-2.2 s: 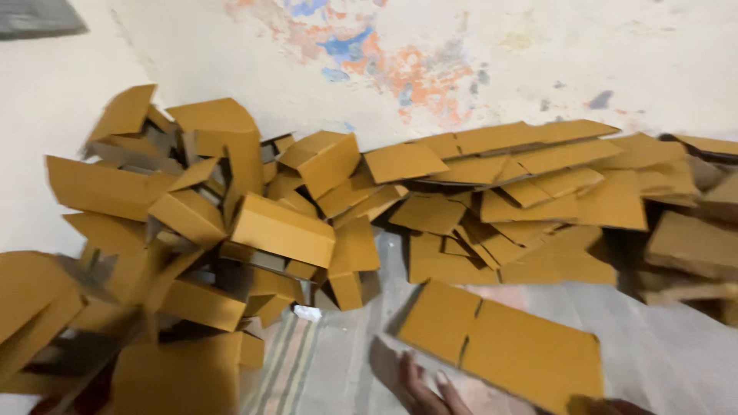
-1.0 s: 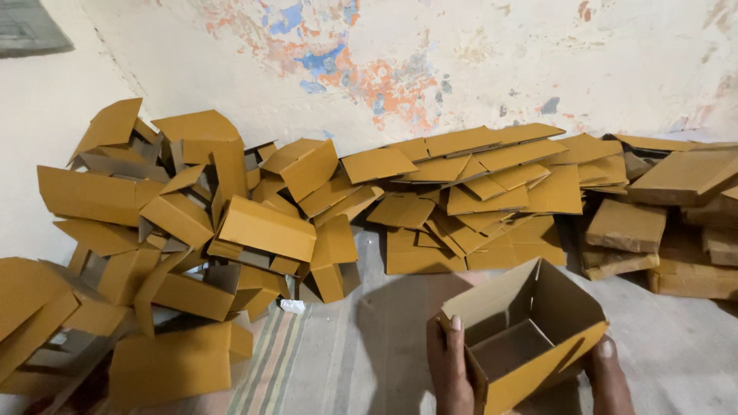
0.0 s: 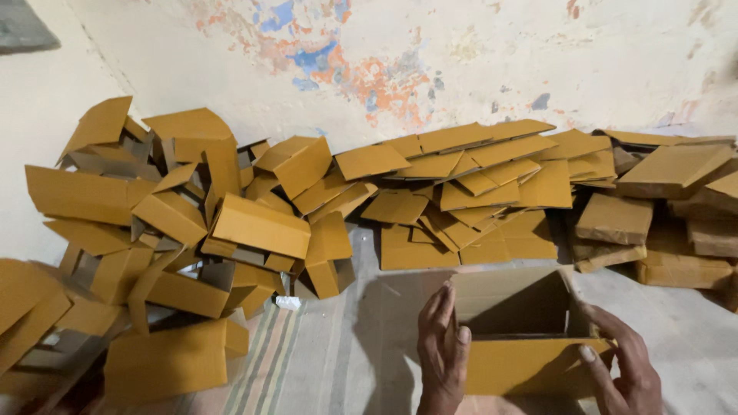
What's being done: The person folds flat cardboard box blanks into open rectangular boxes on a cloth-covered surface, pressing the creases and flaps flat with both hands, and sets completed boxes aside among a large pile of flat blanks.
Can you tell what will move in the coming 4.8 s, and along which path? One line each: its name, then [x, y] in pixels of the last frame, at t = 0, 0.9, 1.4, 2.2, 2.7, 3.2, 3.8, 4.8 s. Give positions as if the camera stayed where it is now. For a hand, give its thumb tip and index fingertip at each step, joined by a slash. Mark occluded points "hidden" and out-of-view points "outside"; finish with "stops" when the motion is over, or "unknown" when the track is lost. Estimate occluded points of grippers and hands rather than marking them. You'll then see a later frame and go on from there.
left hand: [466, 328]/[445, 288] [481, 333]/[432, 268] [487, 336]/[477, 314] [477, 332]/[470, 319] [479, 340]/[464, 311] [465, 337]/[443, 312] [464, 310]/[439, 294] [474, 303]/[459, 304]
right hand: [585, 350]/[591, 317] [593, 333]/[590, 351] [585, 325]/[583, 339] [580, 324]/[587, 287] [493, 317]/[510, 285] [525, 304]/[540, 276] [529, 307]/[540, 278] [535, 307]/[547, 279]

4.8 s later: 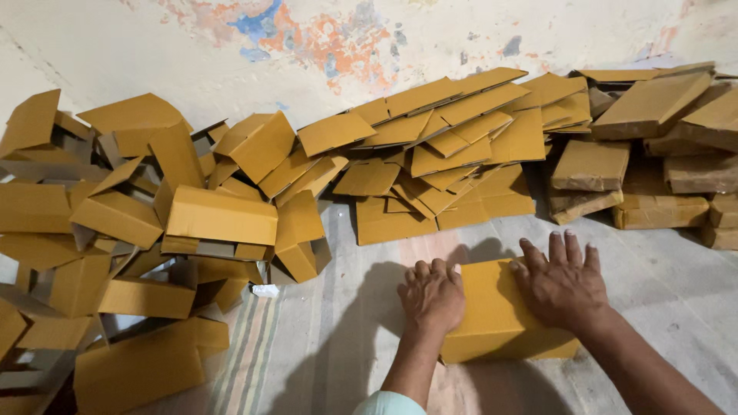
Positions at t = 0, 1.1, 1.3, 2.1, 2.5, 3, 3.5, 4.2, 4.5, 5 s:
left hand: [454, 269]/[441, 271] [444, 270]/[435, 272] [445, 269]/[437, 270] [535, 328]/[507, 271] [490, 361]/[446, 284] [446, 284]/[428, 262] [505, 266]/[487, 260] [465, 278]/[449, 267] stops
right hand: [515, 265]/[526, 235] [474, 274]/[483, 275] [515, 262]/[529, 255] [516, 291]/[508, 266] [523, 290]/[512, 257] [522, 288]/[515, 259] [515, 296]/[518, 259] [466, 256]/[478, 268] [529, 259]/[531, 250] [502, 314]/[507, 268]

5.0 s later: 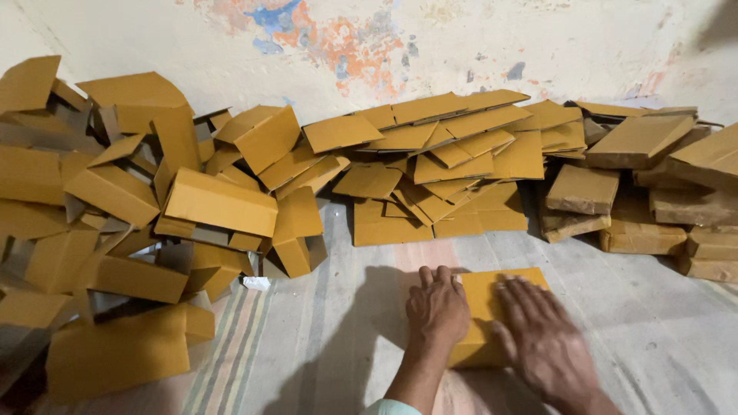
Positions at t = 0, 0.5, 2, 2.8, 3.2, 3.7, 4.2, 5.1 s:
left hand: [457, 281]/[444, 279] [505, 365]/[481, 295] [469, 351]/[445, 291] [459, 322]/[426, 289] [510, 291]/[486, 261] [467, 290]/[443, 267] [466, 282]/[445, 269] [459, 279]/[446, 278]
right hand: [493, 324]/[500, 279] [497, 361]/[527, 277] [528, 344]/[540, 288] [517, 351]/[544, 290] [530, 341]/[545, 291] [475, 278]/[510, 254] [504, 292]/[540, 261] [469, 275]/[475, 278]

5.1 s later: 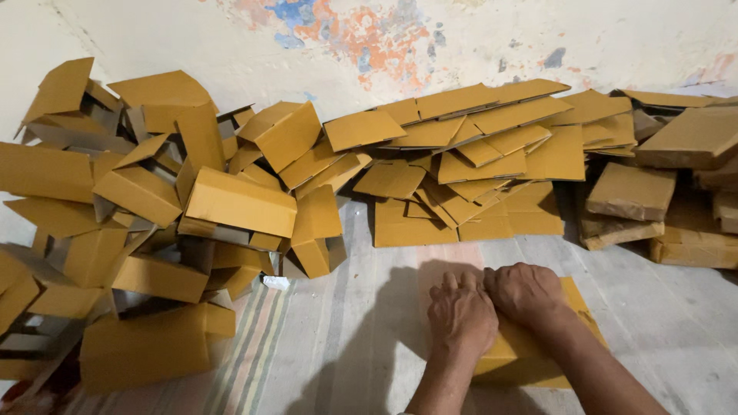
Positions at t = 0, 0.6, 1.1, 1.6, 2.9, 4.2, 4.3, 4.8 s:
brown cardboard box: [529, 331] [525, 330] [522, 331] [518, 332] [515, 316] [518, 320] stops
left hand: [483, 287]/[469, 284] [496, 292]/[461, 278] [495, 293]/[468, 279] [504, 299]/[464, 282] [502, 297]/[472, 277] [487, 302]/[465, 280] [483, 304]/[465, 280] [490, 294]/[467, 288]
right hand: [495, 282]/[502, 285] [529, 300]/[537, 268] [544, 292]/[565, 267] [532, 294]/[565, 270] [518, 306]/[545, 278] [542, 301]/[555, 270] [544, 307]/[553, 268] [524, 310]/[545, 280]

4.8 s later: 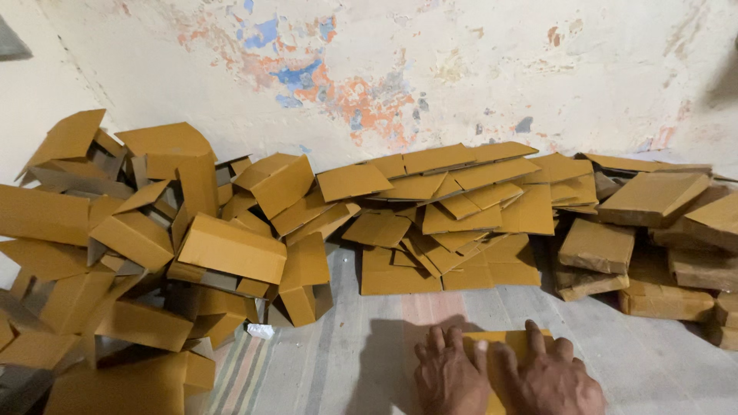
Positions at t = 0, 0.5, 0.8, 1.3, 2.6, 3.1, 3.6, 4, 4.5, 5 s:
left hand: [475, 343]/[452, 337] [478, 351]/[451, 335] [478, 348]/[452, 337] [473, 341]/[456, 335] [472, 350]/[455, 336] [477, 343]/[454, 337] [450, 349]/[435, 331] [453, 344]/[435, 326] [470, 348]/[462, 329] [479, 366]/[470, 329]
right hand: [508, 360]/[527, 330] [524, 352]/[540, 323] [512, 351]/[543, 326] [523, 357]/[538, 328] [515, 349]/[537, 320] [518, 345]/[544, 328] [518, 339]/[540, 332] [525, 339]/[541, 334] [502, 342]/[506, 336] [480, 368]/[483, 318]

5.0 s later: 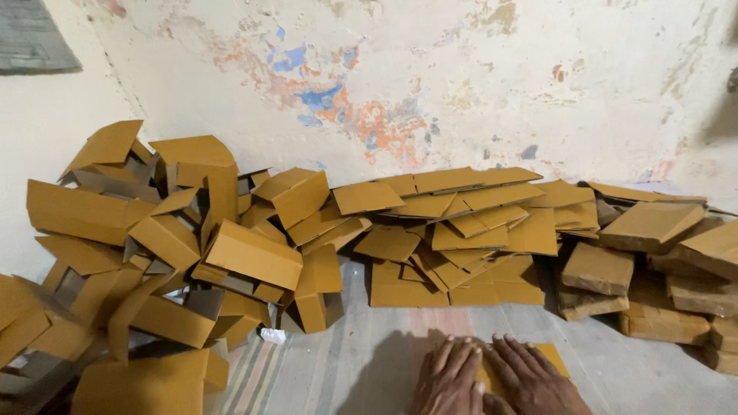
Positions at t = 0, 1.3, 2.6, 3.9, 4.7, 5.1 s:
left hand: [483, 381]/[474, 344] [506, 394]/[473, 351] [520, 358]/[513, 354] [522, 400]/[499, 345] [490, 353]/[471, 330] [482, 349]/[465, 343]
right hand: [484, 383]/[488, 333] [505, 397]/[511, 356] [535, 353]/[535, 349] [509, 395]/[514, 355] [517, 380]/[528, 347] [507, 347]/[520, 344]

